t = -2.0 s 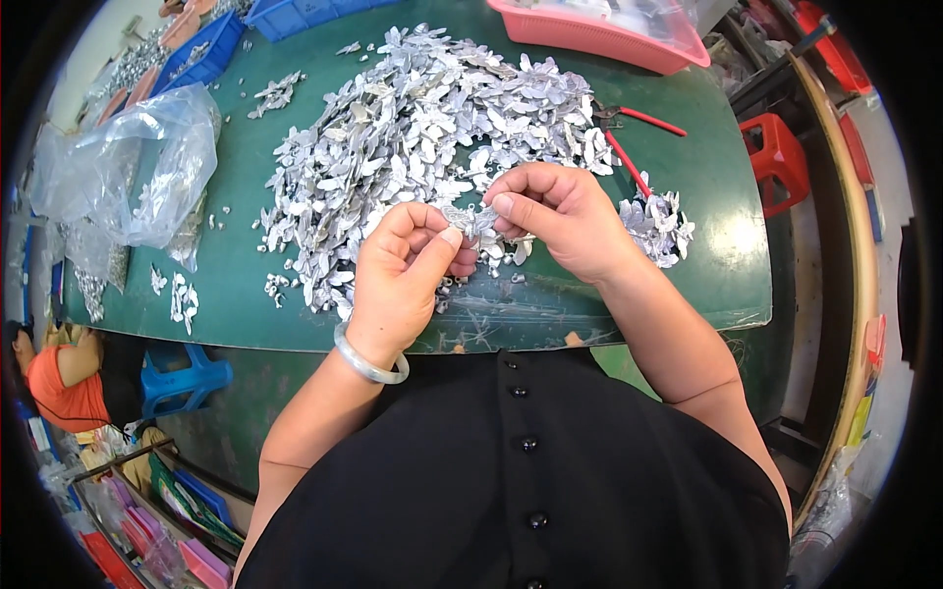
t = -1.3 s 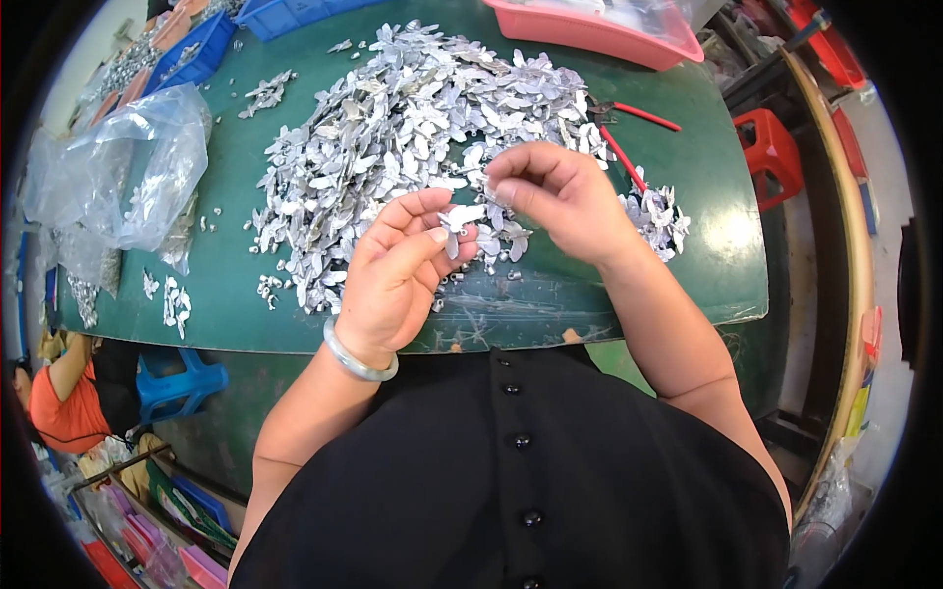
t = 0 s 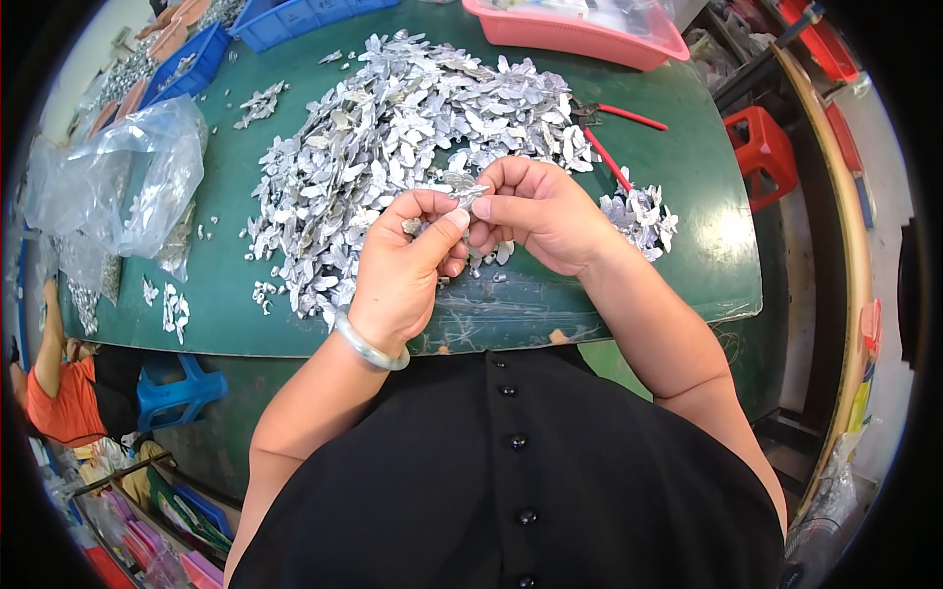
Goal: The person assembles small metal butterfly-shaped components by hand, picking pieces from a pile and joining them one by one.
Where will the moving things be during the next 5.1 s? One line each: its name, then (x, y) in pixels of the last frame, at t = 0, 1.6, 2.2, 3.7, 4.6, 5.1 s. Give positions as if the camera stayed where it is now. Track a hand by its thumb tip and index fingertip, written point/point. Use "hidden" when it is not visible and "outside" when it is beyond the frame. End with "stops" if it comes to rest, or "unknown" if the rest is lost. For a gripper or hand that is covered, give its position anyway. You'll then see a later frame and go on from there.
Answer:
silver metal butterfly: hidden (458, 193) (421, 237) hidden hidden hidden
silver metal butterfly: hidden hidden hidden hidden (467, 222) (501, 301)
left hand: (456, 216)/(456, 205) (438, 224)/(442, 180) (415, 206)/(423, 204) (439, 227)/(446, 209) (450, 219)/(469, 220) (480, 286)/(484, 267)
right hand: (484, 202)/(481, 195) (493, 205)/(485, 194) (515, 216)/(496, 199) (637, 195)/(637, 188) (493, 236)/(493, 227) (537, 264)/(523, 253)

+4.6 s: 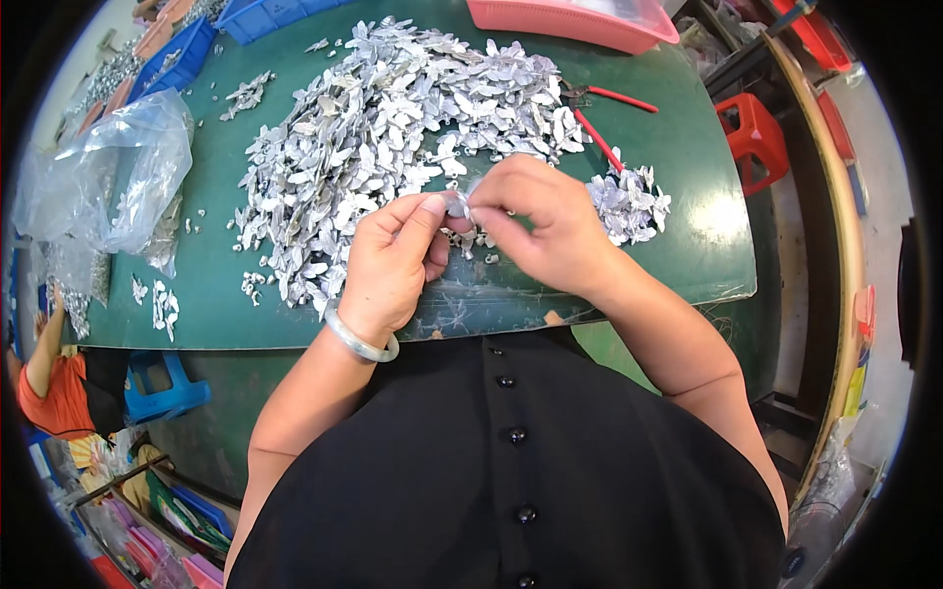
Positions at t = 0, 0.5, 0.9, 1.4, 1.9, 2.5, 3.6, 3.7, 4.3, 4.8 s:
silver metal butterfly: (457, 203) (494, 284) (495, 283) (490, 282) (491, 277) (485, 244) hidden hidden hidden hidden
left hand: (439, 201)/(458, 202) (472, 269)/(475, 250) (491, 307)/(483, 276) (458, 243)/(472, 254) (477, 287)/(472, 267) (462, 260)/(465, 227) (414, 217)/(424, 226) (429, 227)/(436, 226) (468, 237)/(466, 235) (459, 238)/(459, 234)
right hand: (484, 217)/(484, 208) (529, 246)/(514, 234) (517, 272)/(513, 258) (517, 250)/(508, 244) (524, 277)/(520, 265) (515, 248)/(509, 244) (506, 229)/(505, 223) (506, 227)/(506, 220) (515, 225)/(496, 225) (520, 217)/(504, 220)

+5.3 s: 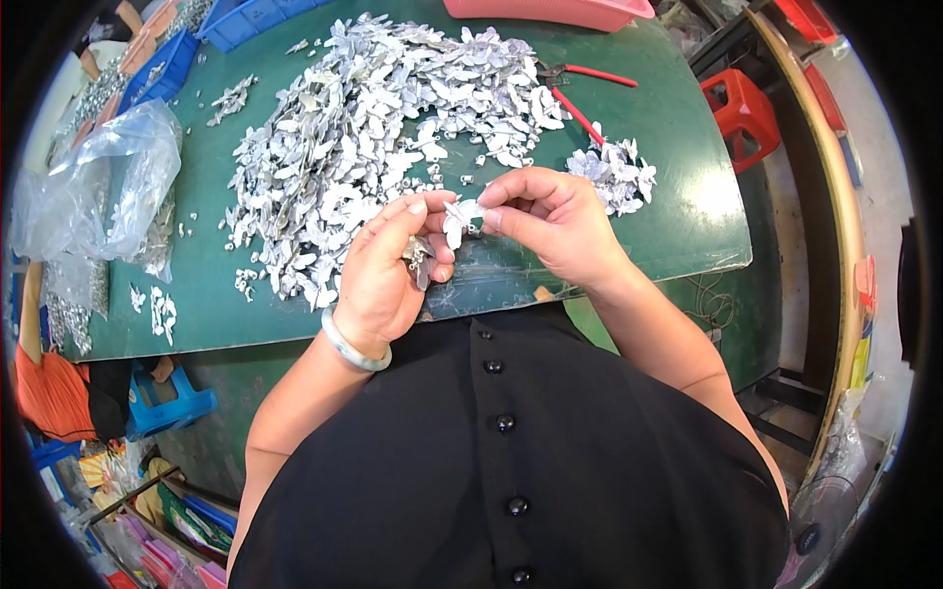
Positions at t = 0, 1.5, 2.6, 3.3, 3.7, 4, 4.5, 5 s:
silver metal butterfly: hidden hidden hidden hidden hidden (427, 145) (436, 165) (434, 177)
bunch of metal butterflies: (418, 259) (411, 248) (427, 266) (414, 248) (400, 238) (393, 243) (377, 198) (396, 237)
left hand: (418, 206)/(448, 199) (422, 189)/(445, 200) (440, 217)/(452, 206) (410, 197)/(422, 199) (396, 203)/(414, 184) (407, 199)/(414, 183) (417, 176)/(415, 166) (404, 180)/(400, 171)
right hand: (493, 217)/(484, 203) (482, 192)/(476, 180) (485, 194)/(471, 187) (479, 161)/(467, 148) (442, 139)/(427, 125) (435, 132)/(429, 129) (451, 141)/(443, 154) (466, 169)/(453, 174)

